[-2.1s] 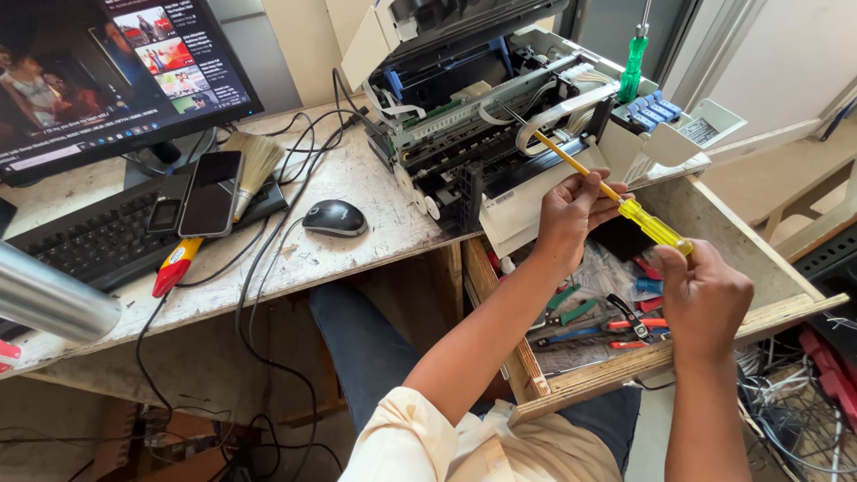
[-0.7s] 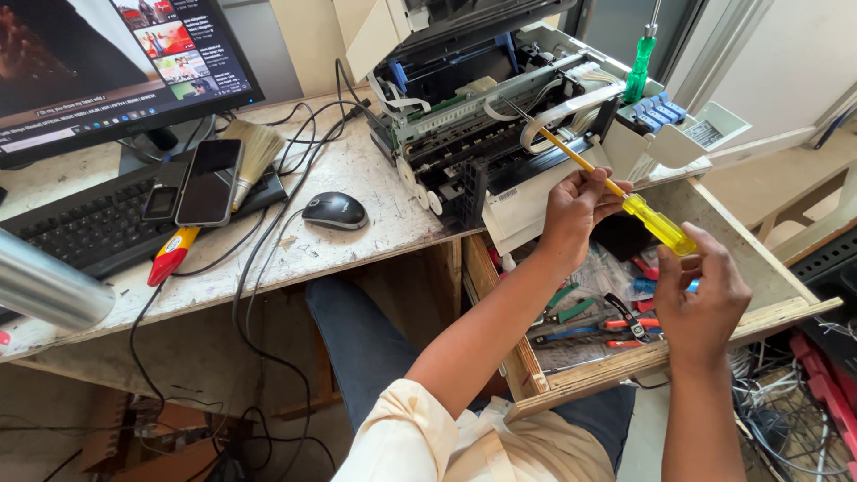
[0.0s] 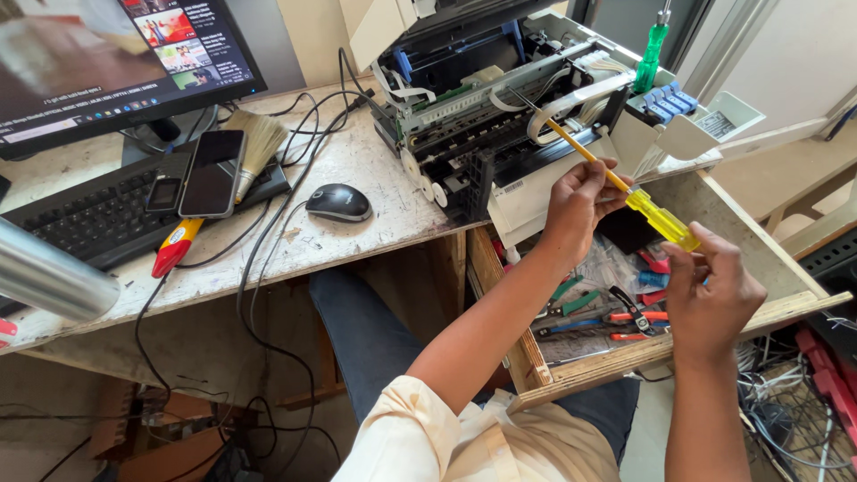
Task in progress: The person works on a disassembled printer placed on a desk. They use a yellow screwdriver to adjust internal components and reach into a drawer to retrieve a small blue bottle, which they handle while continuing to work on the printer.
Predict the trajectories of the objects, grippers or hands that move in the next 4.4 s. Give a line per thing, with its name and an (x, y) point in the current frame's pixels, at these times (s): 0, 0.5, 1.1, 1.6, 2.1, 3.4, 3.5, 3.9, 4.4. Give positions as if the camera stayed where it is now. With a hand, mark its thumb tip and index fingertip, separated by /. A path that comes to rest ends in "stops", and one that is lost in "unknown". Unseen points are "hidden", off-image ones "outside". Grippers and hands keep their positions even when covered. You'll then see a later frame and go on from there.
long yellow screwdriver: (607, 174) (608, 177) (604, 174) (605, 177) (600, 175) (671, 202) (679, 198) (669, 201) (607, 205)
left hand: (600, 164)/(612, 170) (600, 168)/(613, 166) (600, 163)/(607, 169) (602, 166)/(607, 171) (605, 166)/(609, 181) (497, 195)/(470, 159) (498, 194)/(469, 158) (532, 200)/(501, 164) (442, 142)/(407, 116)
right hand: (673, 241)/(693, 238) (666, 240)/(686, 231) (667, 246)/(682, 245) (653, 239)/(679, 228) (649, 239)/(669, 239) (774, 273)/(764, 273) (780, 277)/(768, 272) (779, 278)/(770, 277) (711, 248)/(687, 252)

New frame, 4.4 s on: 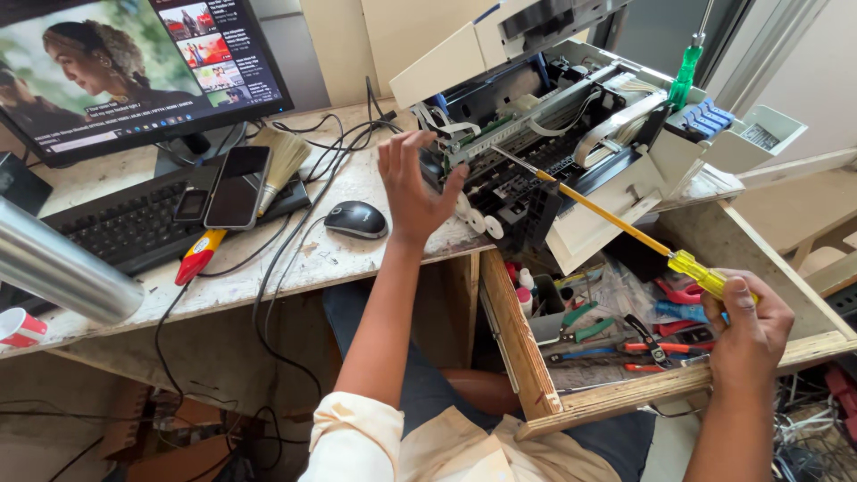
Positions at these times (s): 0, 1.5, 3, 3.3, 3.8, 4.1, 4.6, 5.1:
long yellow screwdriver: (629, 229) (598, 212) (592, 237) (593, 232) (593, 239) stops
left hand: (467, 163)/(432, 138) (486, 155)/(443, 125) (484, 149)/(449, 132) (481, 147)/(449, 139) (472, 150)/(443, 145) (469, 152)/(447, 148) (468, 154)/(448, 149) (467, 153)/(447, 136)
right hand: (738, 277)/(712, 279) (695, 254)/(680, 250) (674, 290)/(682, 284) (672, 287)/(690, 275) (655, 302)/(688, 278) (659, 290)/(675, 294) (646, 289)/(671, 290) (649, 289)/(673, 285)

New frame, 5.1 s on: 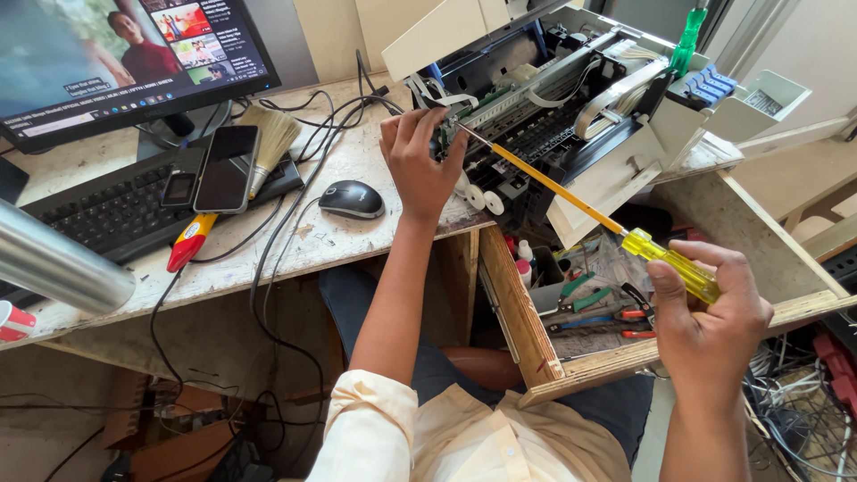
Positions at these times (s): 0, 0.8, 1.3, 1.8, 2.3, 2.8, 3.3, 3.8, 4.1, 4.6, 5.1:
long yellow screwdriver: (591, 212) (598, 219) (593, 221) (579, 232) (578, 221) (582, 223) (579, 219) (583, 222) (576, 231) (585, 220) (584, 229)
left hand: (465, 129)/(444, 112) (463, 133)/(447, 115) (463, 132)/(444, 116) (484, 145)/(481, 134) (481, 160)/(512, 138) (500, 164)/(509, 148) (490, 157)/(512, 142) (487, 159)/(509, 145) (483, 157)/(500, 150) (481, 157)/(500, 144) (399, 138)/(409, 132)
right hand: (655, 263)/(679, 258) (653, 272)/(708, 261) (658, 278)/(699, 278) (634, 294)/(672, 303) (648, 292)/(678, 290) (664, 288)/(693, 278) (649, 280)/(672, 295) (679, 299)/(681, 275) (650, 313)/(682, 300) (655, 287)/(654, 288) (687, 313)/(712, 307)

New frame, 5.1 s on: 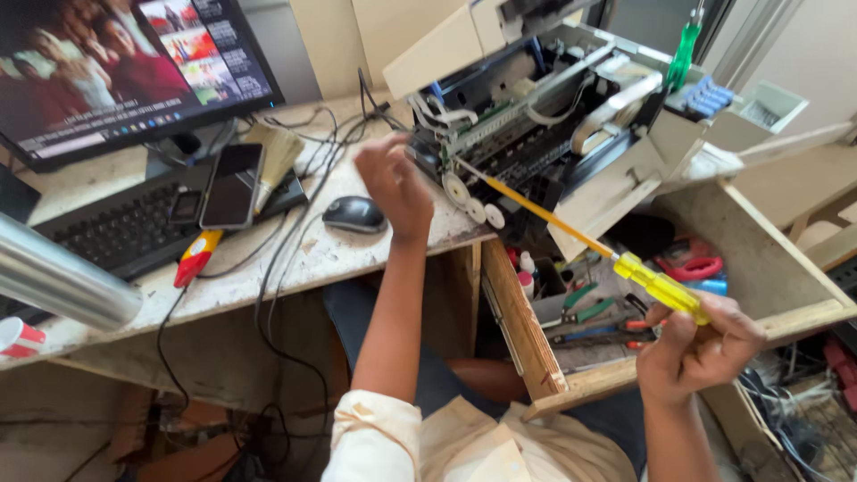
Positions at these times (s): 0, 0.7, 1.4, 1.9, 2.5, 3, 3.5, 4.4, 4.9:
long yellow screwdriver: (581, 237) (596, 238) (596, 230) (605, 234) (591, 247) (592, 238) (598, 239) (607, 238) (615, 233)
left hand: (399, 149)/(409, 143) (437, 146)/(440, 127) (435, 150)/(440, 130) (434, 153)/(439, 132) (434, 160)/(438, 136) (428, 161)/(439, 138) (432, 165)/(443, 139) (444, 176)/(445, 134) (445, 177)/(447, 134)
right hand: (683, 319)/(708, 314) (702, 316)/(724, 315) (696, 312)/(722, 315) (690, 313)/(717, 313) (676, 312)/(677, 303) (668, 309)/(686, 303) (680, 296)/(684, 286) (666, 305)/(678, 281) (669, 296)/(687, 273)

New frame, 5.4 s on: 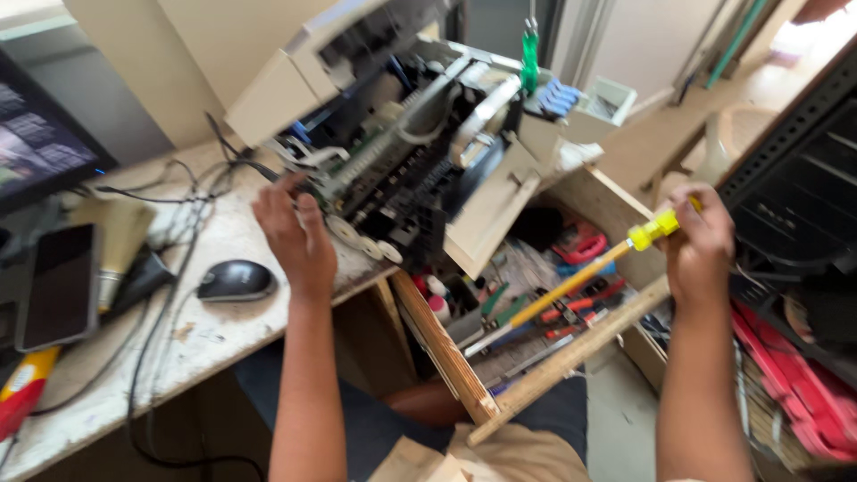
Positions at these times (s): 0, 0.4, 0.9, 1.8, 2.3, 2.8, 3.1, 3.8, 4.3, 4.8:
long yellow screwdriver: (587, 273) (587, 290) (557, 326) stops
small blue flip-top bottle: (578, 270) (578, 270) (566, 269) (529, 263) (394, 317) (427, 315) (438, 314) (457, 281) (463, 277) (447, 273)
left hand: (302, 194)/(303, 177) (310, 191)/(306, 180) (307, 197)/(300, 183) (272, 216)/(281, 200) (420, 304)/(405, 282) (416, 293)/(420, 286) (435, 299)/(433, 276) (475, 298)/(467, 263) (492, 306)/(481, 272) (468, 290)/(455, 256)
right hand: (686, 199)/(679, 197) (647, 211)/(639, 217) (592, 266)/(601, 255) (585, 250)/(606, 250) (456, 331)/(488, 334) (462, 335)/(457, 294) (457, 336)/(456, 288) (475, 317)/(477, 282) (546, 329)/(524, 286) (550, 333)/(533, 332)

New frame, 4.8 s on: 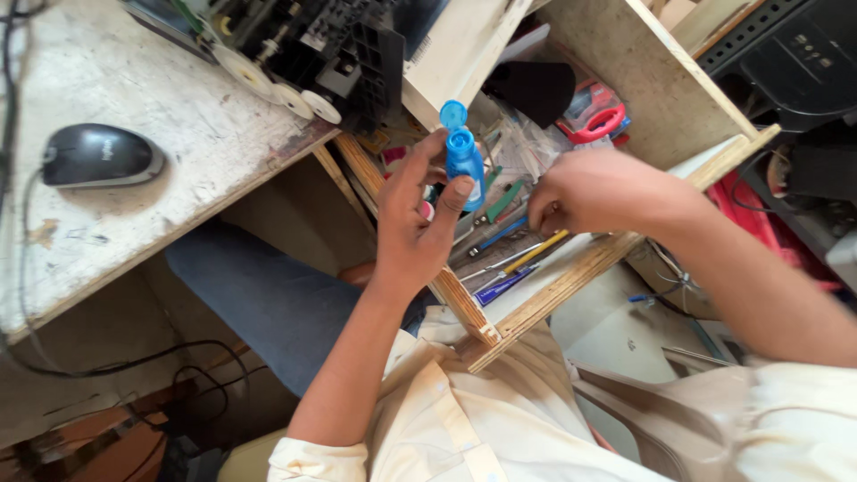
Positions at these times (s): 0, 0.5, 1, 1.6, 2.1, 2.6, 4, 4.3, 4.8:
small blue flip-top bottle: (465, 167) (433, 165) (409, 166) (404, 165) (409, 165) (412, 166) (416, 164) (419, 169) (401, 148)
left hand: (473, 181)/(452, 130) (422, 174)/(422, 129) (390, 173)/(397, 127) (384, 180)/(391, 131) (388, 180)/(389, 123) (391, 179)/(394, 126) (403, 179)/(410, 127) (402, 183)/(419, 134) (413, 174)/(394, 114)
right hand: (560, 227)/(539, 224) (508, 235)/(515, 233) (541, 255)/(526, 238) (516, 250)/(516, 247) (513, 252)/(514, 249) (517, 265)/(512, 255) (536, 262)/(523, 254) (537, 270)/(524, 260) (539, 267)/(529, 266)

